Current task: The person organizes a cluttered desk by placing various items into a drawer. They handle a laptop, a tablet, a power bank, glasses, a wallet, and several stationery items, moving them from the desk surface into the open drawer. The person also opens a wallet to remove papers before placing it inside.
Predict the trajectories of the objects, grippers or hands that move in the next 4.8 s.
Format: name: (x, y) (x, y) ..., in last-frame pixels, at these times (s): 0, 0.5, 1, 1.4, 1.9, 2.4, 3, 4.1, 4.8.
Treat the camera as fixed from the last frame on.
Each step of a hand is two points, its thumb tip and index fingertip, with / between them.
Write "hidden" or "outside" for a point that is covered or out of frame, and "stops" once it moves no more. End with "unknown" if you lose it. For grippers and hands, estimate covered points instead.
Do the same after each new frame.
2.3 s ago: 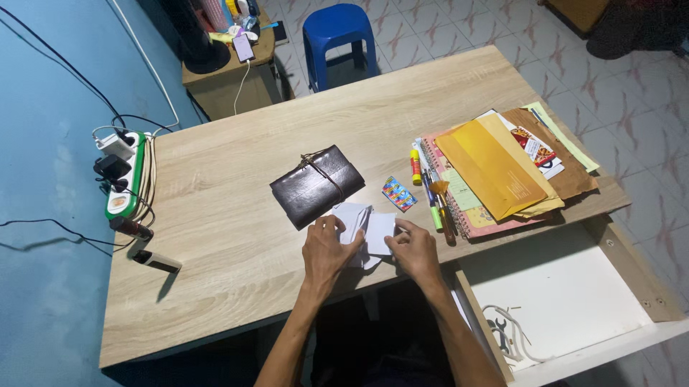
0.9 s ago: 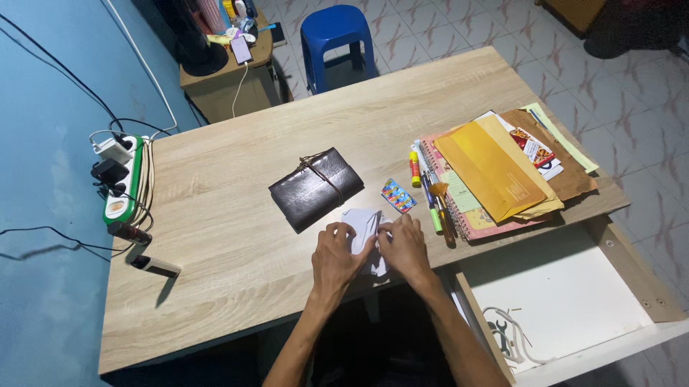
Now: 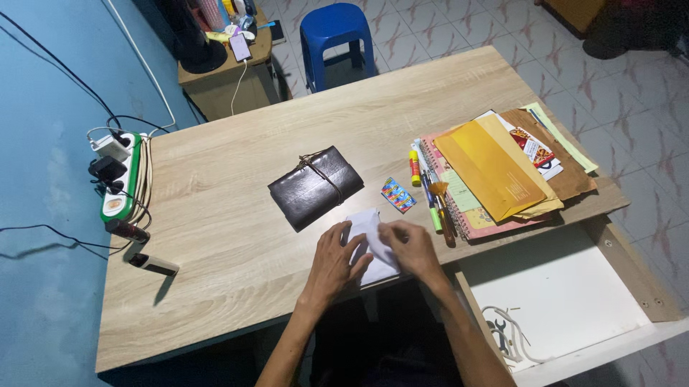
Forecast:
folded white papers with stamp: (371, 247) (368, 249) (367, 242) (446, 270) (526, 346) (518, 348) (529, 346) stops
amber-handled screwdriver: (447, 224) (447, 224) (447, 224) (447, 224) (447, 224) (447, 224) (447, 224) (426, 220) (508, 238)
left hand: (370, 256)/(364, 234) (360, 256)/(364, 236) (366, 286)/(374, 264) (423, 260)/(425, 252) (502, 337)/(503, 312) (494, 333)/(499, 317) (451, 276)/(453, 258) (422, 222)/(414, 211) (502, 251)/(496, 249)
right hand: (381, 229)/(382, 232) (400, 285)/(373, 248) (393, 277)/(387, 254) (465, 274)/(462, 257) (525, 339)/(518, 324) (532, 330)/(520, 314) (478, 253)/(477, 243) (423, 231)/(431, 228) (507, 262)/(497, 255)

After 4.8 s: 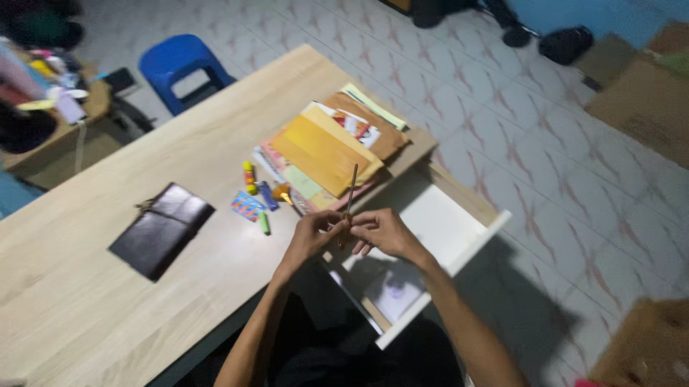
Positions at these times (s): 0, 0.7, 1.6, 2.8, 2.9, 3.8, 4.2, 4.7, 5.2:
amber-handled screwdriver: (349, 210) (236, 219) hidden (235, 228) stops
yellow glue stick: (250, 177) (250, 177) (255, 172) (477, 242) stops
green highlighter: (264, 223) (264, 223) (354, 196) (474, 221) (473, 221) (471, 230) stops
fan brush with orange bristles: (289, 200) (289, 200) (289, 200) (289, 200) (289, 200) (289, 200) (286, 203) (307, 200) (415, 189)
blue pen-like stationery: (268, 196) (268, 196) (268, 196) (268, 196) (268, 196) (268, 196) (268, 196) (265, 198) (280, 184)
left hand: (347, 223)/(346, 222) (238, 223)/(238, 226) (258, 181)/(254, 178) (468, 229)/(466, 223) (467, 231)/(465, 225) (382, 221)/(385, 212) (254, 207)/(253, 204) (275, 199)/(260, 203) (285, 190)/(276, 180)
right hand: (354, 230)/(349, 227) (270, 236)/(274, 214) (357, 207)/(356, 191) (479, 214)/(478, 214) (493, 209)/(492, 203) (403, 220)/(401, 212) (287, 213)/(294, 205) (308, 205)/(310, 206) (417, 195)/(410, 196)

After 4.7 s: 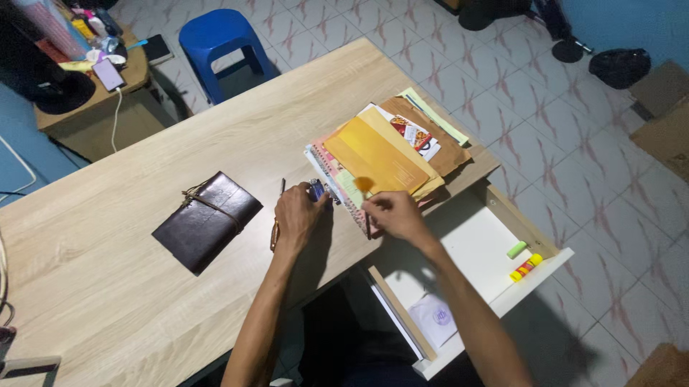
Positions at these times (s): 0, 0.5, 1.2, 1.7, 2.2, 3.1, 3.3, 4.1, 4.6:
fan brush with orange bristles: (366, 201) (493, 211) (586, 249) (557, 253) (533, 254) hidden hidden (526, 264) (526, 264)
blue pen-like stationery: (318, 191) (341, 181) (509, 278) (505, 289) stops
small metal clip: (333, 198) (333, 198) (333, 198) (333, 198) (333, 198) (333, 198) (333, 198) (339, 206) (354, 222)
left hand: (328, 194)/(311, 195) (346, 189)/(337, 176) (505, 288)/(501, 276) (503, 274)/(507, 269) (510, 271)/(509, 265) (516, 267)/(519, 264) (516, 268)/(521, 255) (282, 227)/(266, 215) (282, 221)/(274, 214)
right hand: (365, 207)/(365, 208) (495, 217)/(484, 216) (578, 256)/(579, 254) (552, 254)/(551, 257) (547, 253)/(549, 258) (551, 262)/(540, 251) (543, 259)/(533, 246) (333, 212)/(341, 203) (374, 225)/(371, 217)

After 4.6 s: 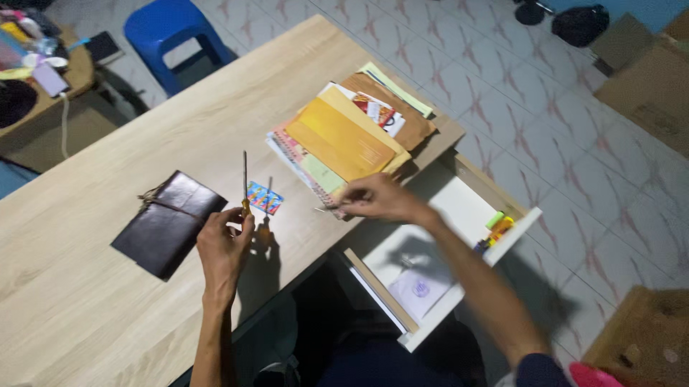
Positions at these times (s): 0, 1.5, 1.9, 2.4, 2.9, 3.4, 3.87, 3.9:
amber-handled screwdriver: (245, 201) (494, 238) (491, 241) (490, 239) (477, 248) stops
small colorful packet: (264, 198) (264, 198) (264, 198) (264, 198) (264, 198) (271, 197) (320, 200) (330, 202)
left hand: (250, 216)/(241, 210) (478, 250)/(484, 243) (472, 250)/(476, 244) (470, 254)/(474, 245) (440, 239)/(447, 226) (275, 200)/(248, 186) (319, 213)/(312, 207) (330, 215)/(323, 209)
right hand: (346, 210)/(342, 202) (510, 227)/(503, 215) (496, 237)/(489, 236) (500, 224)/(492, 213) (451, 226)/(449, 220) (316, 219)/(312, 208) (337, 217)/(336, 206) (343, 216)/(342, 207)

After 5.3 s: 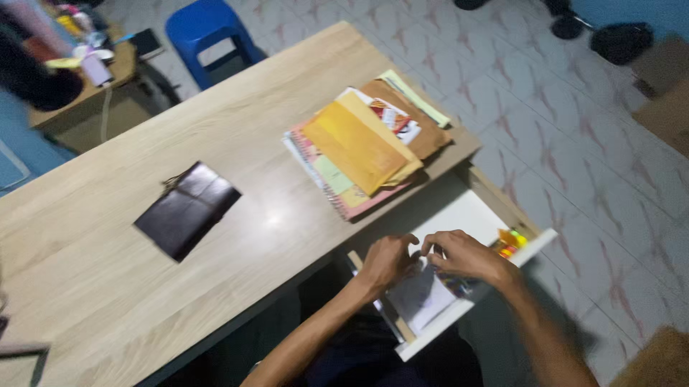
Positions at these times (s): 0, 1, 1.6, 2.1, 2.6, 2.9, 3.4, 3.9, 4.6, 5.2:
golden yellow envelope: (353, 146) (343, 155) (230, 189) (234, 161) (140, 140) stops
pale yellow envelope: (384, 129) (384, 129) (384, 129) (362, 130) (330, 148) (310, 143) (249, 161) (250, 130) stops
bundle of white papers and red cards: (393, 118) (393, 118) (393, 118) (393, 118) (393, 118) (367, 127) (363, 142) (325, 151) (270, 169) (260, 174)
left hand: (417, 257)/(414, 242) (309, 221)/(306, 216) (257, 192)/(228, 173) (265, 186)/(257, 176) (346, 206)/(337, 163) (302, 177)/(310, 156) (266, 211)/(263, 188) (294, 193)/(286, 176) (281, 178)/(278, 174) (250, 191)/(206, 170)
right hand: (430, 257)/(426, 252) (370, 167)/(391, 139) (340, 169)/(356, 142) (361, 174)/(384, 128) (365, 152)/(362, 137) (372, 129)/(398, 94) (377, 138)/(386, 127) (361, 138)/(360, 136) (332, 166)/(331, 160) (353, 156)/(352, 143)

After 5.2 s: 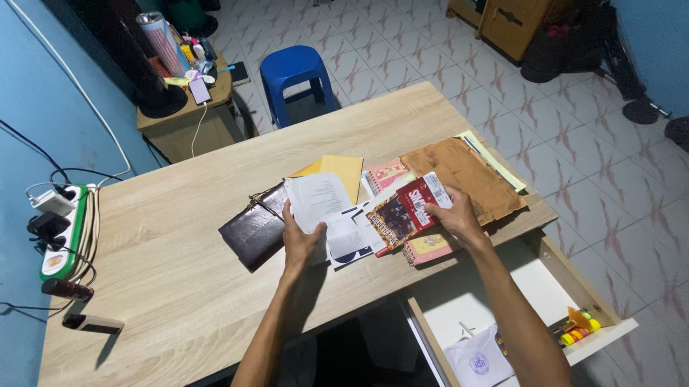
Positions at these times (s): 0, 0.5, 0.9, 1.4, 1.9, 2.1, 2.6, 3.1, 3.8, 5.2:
bundle of white papers and red cards: (366, 217) (352, 222) (338, 221) (310, 230) stops
dark leather wallet with cord: (259, 226) (259, 226) (259, 226) (243, 231) (230, 212) (215, 196) (305, 209) (292, 193) (309, 205) (306, 210)
light green paper note: (412, 216) (412, 216) (412, 216) (412, 216) (412, 216) (412, 216) (377, 202) (353, 196) (343, 230) (343, 230)
left hand: (324, 224)/(289, 198) (372, 251)/(360, 217) (359, 252)/(344, 224) (284, 247)/(274, 211) (232, 239)/(224, 230) (209, 218)/(205, 212) (310, 241)/(303, 223) (292, 221)/(287, 206) (319, 234)/(310, 219) (408, 235)/(383, 248)
right hand: (426, 207)/(427, 195) (416, 209)/(418, 198) (411, 205)/(421, 184) (367, 217)/(371, 189) (325, 251)/(330, 215) (324, 251)/(329, 215) (395, 218)/(383, 195) (364, 208)/(362, 201) (392, 216)/(391, 205) (470, 206)/(495, 194)

